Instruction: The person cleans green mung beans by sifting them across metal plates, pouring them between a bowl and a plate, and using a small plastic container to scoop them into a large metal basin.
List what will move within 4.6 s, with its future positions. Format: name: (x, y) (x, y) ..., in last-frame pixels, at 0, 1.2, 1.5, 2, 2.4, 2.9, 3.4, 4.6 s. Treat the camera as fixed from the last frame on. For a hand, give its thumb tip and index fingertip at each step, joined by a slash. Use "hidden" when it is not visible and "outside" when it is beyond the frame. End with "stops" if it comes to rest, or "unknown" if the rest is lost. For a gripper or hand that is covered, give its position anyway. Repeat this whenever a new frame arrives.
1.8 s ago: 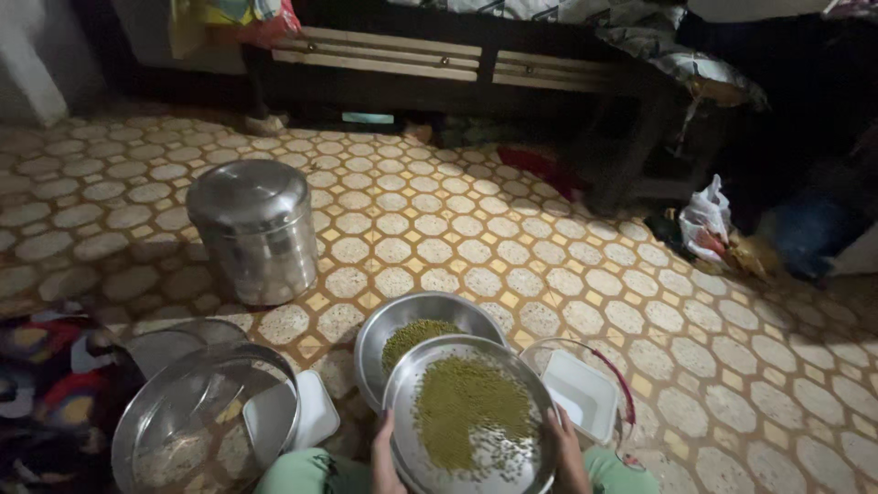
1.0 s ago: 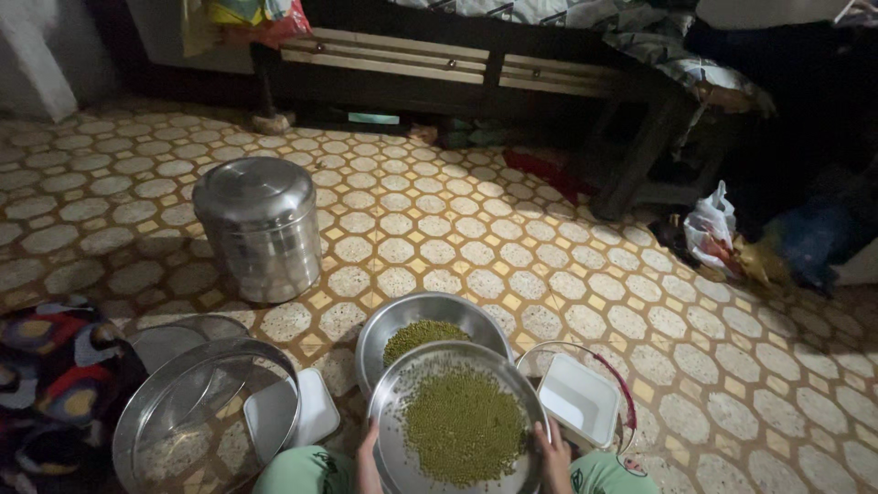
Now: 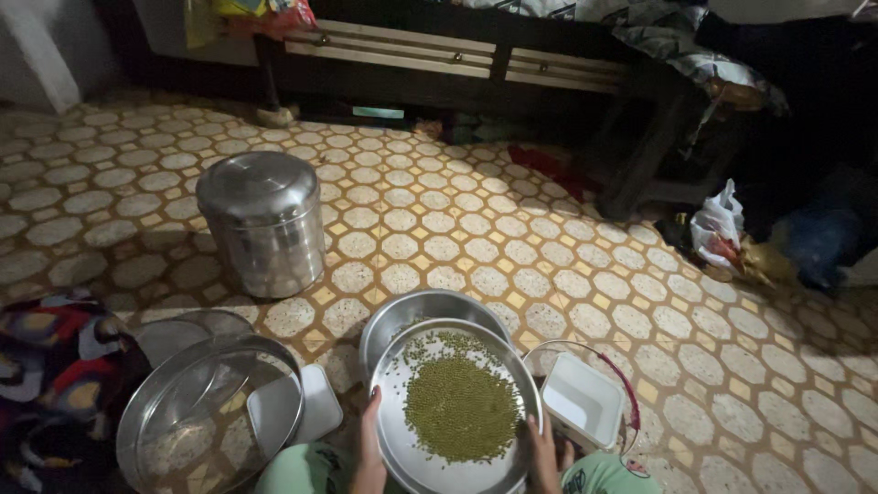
round steel plate: (456, 409) (447, 408) (444, 407) (449, 411) (451, 417) (456, 437) (478, 448) (459, 485)
left hand: (376, 395)/(396, 393) (371, 396)/(384, 391) (366, 398)/(380, 393) (374, 391)/(384, 384) (373, 400)/(380, 393) (376, 426)/(385, 420) (386, 446)/(396, 442) (368, 462)/(364, 447)
right hand: (530, 410)/(527, 398) (523, 403)/(525, 391) (521, 400)/(522, 388) (523, 402)/(526, 389) (524, 407)/(525, 395) (548, 427)/(549, 412) (568, 453)/(569, 436) outside/(571, 468)

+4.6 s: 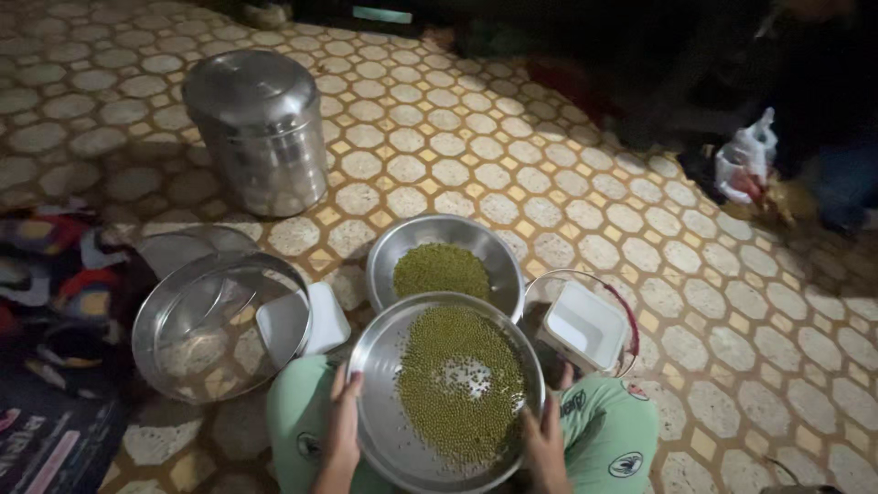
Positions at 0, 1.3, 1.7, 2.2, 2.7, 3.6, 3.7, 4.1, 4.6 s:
round steel plate: (446, 391) (463, 404) stops
left hand: (361, 370)/(355, 357) (387, 368)/(386, 355) stops
right hand: (526, 404)/(549, 379) (455, 408)/(449, 387) (445, 410)/(441, 392) (464, 435)/(457, 420) (445, 420)/(436, 402) (459, 400)/(456, 384) (462, 403)/(459, 387) (470, 415)/(465, 396) (473, 406)/(469, 391)

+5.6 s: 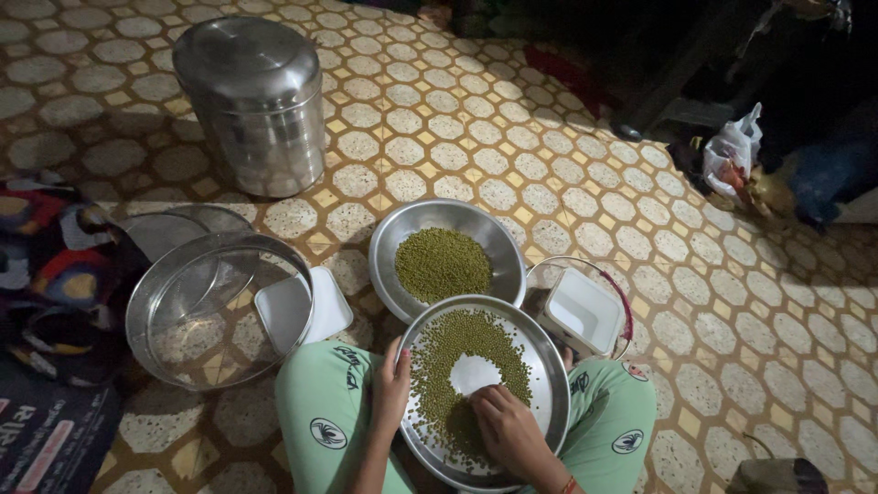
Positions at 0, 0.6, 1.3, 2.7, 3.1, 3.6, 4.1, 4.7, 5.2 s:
round steel plate: (481, 392) (482, 392) (480, 394) (481, 393) (480, 393) (473, 385) (455, 327) (445, 301) (447, 302)
left hand: (406, 351)/(404, 339) (405, 352)/(403, 339) (406, 353)/(403, 338) (405, 353)/(402, 339) (405, 352)/(402, 340) (397, 349)/(398, 341) (373, 300)/(372, 294) (367, 277)/(377, 271) (361, 274)/(384, 270)
right hand: (480, 417)/(474, 403) (457, 401)/(454, 392) (459, 381)/(457, 372) (486, 393)/(485, 385) (484, 400)/(484, 393) (544, 365)/(542, 345) (535, 308)/(532, 296) (522, 290)/(521, 278) (519, 287)/(513, 279)

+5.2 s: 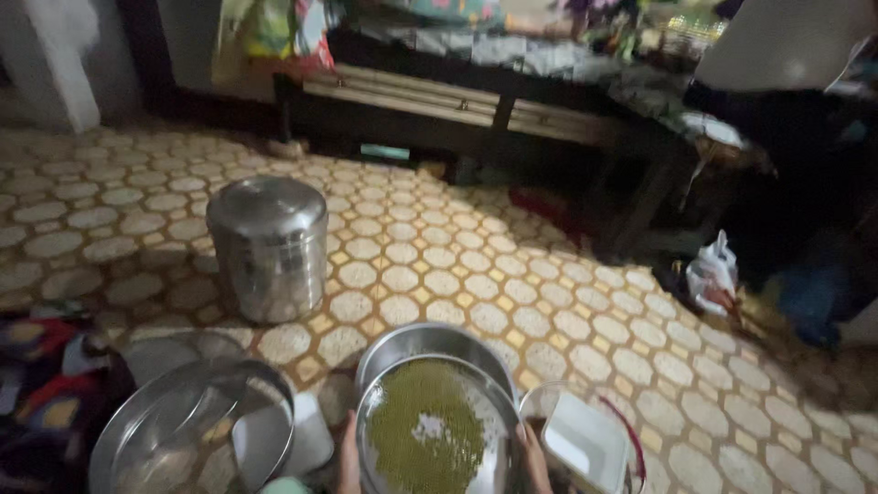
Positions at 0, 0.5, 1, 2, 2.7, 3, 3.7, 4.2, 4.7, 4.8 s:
left hand: (350, 404)/(375, 399) (354, 406)/(360, 399) (367, 419)/(370, 420) (375, 423)/(377, 424) (374, 421)/(377, 411) (375, 423)/(379, 419) (368, 427)/(372, 428) (369, 428)/(370, 432) (372, 435)/(369, 433) (374, 433)/(367, 425)
right hand: (515, 415)/(510, 406) (522, 427)/(513, 420) (526, 430)/(520, 421) (530, 440)/(520, 434) (534, 439)/(520, 433) (532, 438)/(524, 430) (523, 436)/(513, 430) (520, 441)/(510, 438) stops

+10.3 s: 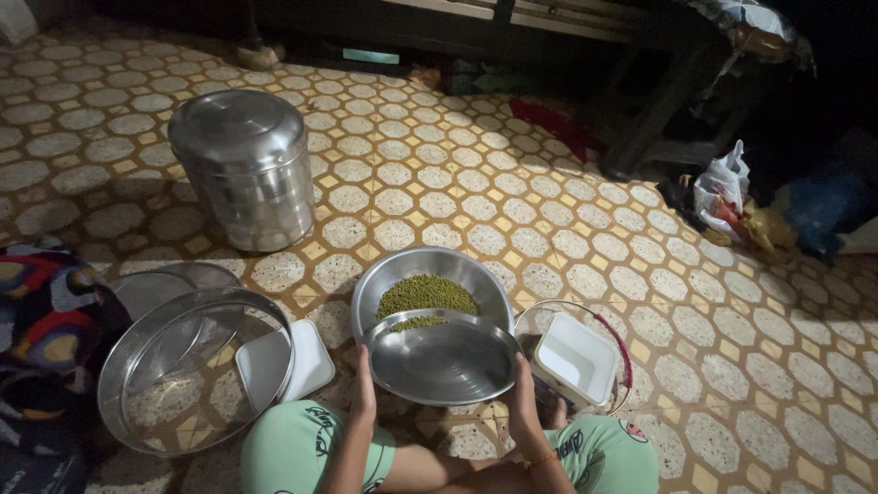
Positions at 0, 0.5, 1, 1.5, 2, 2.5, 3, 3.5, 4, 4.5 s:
round steel plate: (440, 357) (442, 346) (444, 340) (446, 337) (448, 333) (449, 337) (440, 339) (437, 339) stops
left hand: (360, 349)/(365, 346) (354, 352)/(382, 346) (361, 354)/(386, 365) (371, 351)/(375, 338) (388, 354)/(370, 321) (387, 349)/(372, 322) (383, 346)/(366, 319) (376, 343)/(362, 321) (377, 338)/(364, 321) (387, 343)/(375, 330)
right hand: (523, 358)/(504, 353) (520, 361)/(522, 333) (504, 355)/(526, 325) (509, 358)/(529, 324) (518, 364)/(528, 318) (516, 346)/(523, 331) (469, 377)/(475, 371) (465, 379)/(469, 378) (471, 379)/(473, 379) (496, 366)/(494, 364)

